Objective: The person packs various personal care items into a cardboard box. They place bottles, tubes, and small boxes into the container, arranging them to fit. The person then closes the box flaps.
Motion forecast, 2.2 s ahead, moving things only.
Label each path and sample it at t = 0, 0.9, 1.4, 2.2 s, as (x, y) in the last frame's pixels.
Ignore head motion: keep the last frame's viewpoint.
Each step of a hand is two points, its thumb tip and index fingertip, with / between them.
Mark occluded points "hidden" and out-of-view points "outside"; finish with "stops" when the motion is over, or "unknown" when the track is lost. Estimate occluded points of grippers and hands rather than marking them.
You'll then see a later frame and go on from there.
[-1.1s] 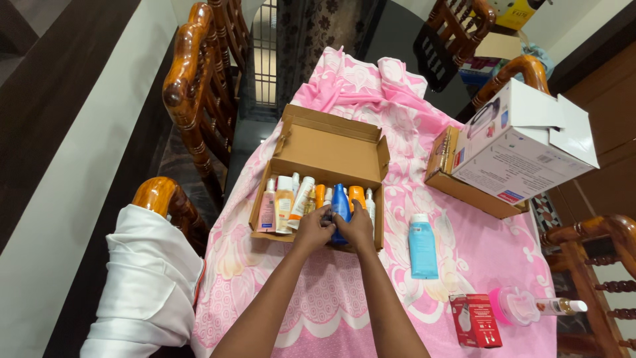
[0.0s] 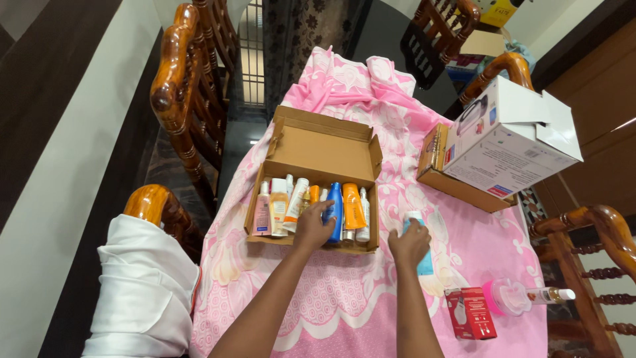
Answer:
light blue bottle with white cap: (418, 243) (302, 197) (286, 203) (289, 208)
left hand: (333, 218)/(332, 202) (287, 201)/(288, 195) (286, 215)/(275, 192) (401, 259)/(402, 237)
right hand: (395, 231)/(413, 221) (294, 206)/(316, 191) (289, 212)/(296, 202) (441, 283)/(461, 271)

